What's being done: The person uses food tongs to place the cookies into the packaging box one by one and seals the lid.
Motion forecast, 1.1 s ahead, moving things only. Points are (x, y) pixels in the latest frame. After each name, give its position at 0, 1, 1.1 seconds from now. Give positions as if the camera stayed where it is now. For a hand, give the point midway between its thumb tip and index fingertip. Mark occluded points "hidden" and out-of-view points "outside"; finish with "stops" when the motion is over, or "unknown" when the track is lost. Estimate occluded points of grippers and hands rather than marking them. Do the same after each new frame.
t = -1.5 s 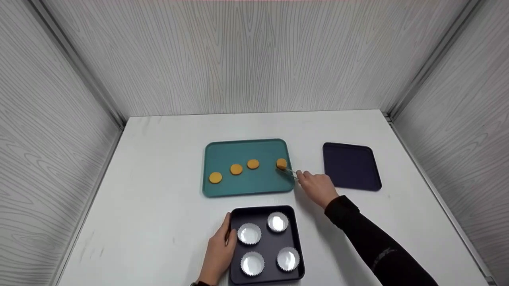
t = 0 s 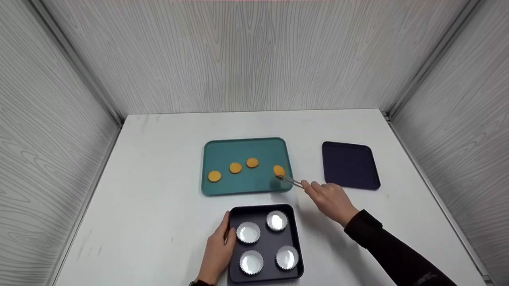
metal food tongs: (296, 184) (295, 220) (295, 220)
round orange cookie: (279, 171) (275, 210) (275, 211)
right hand: (302, 182) (304, 217) (303, 218)

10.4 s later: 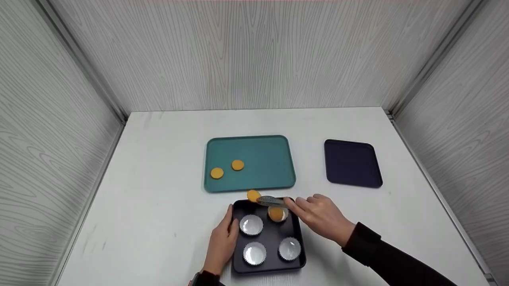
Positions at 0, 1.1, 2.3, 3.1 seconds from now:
metal food tongs: (275, 203) (274, 224) (272, 220) (274, 218)
round orange cookie: (254, 195) (252, 221) (254, 217) (255, 218)
right hand: (287, 198) (284, 217) (284, 213) (285, 210)

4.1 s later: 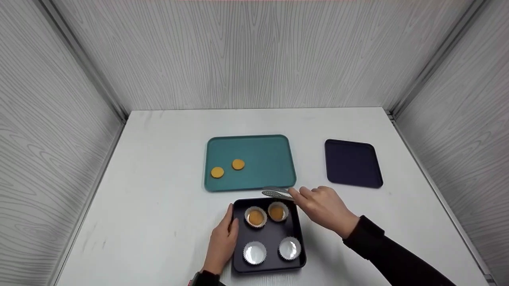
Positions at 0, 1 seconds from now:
metal food tongs: (281, 194) (274, 181)
right hand: (291, 189) (281, 176)

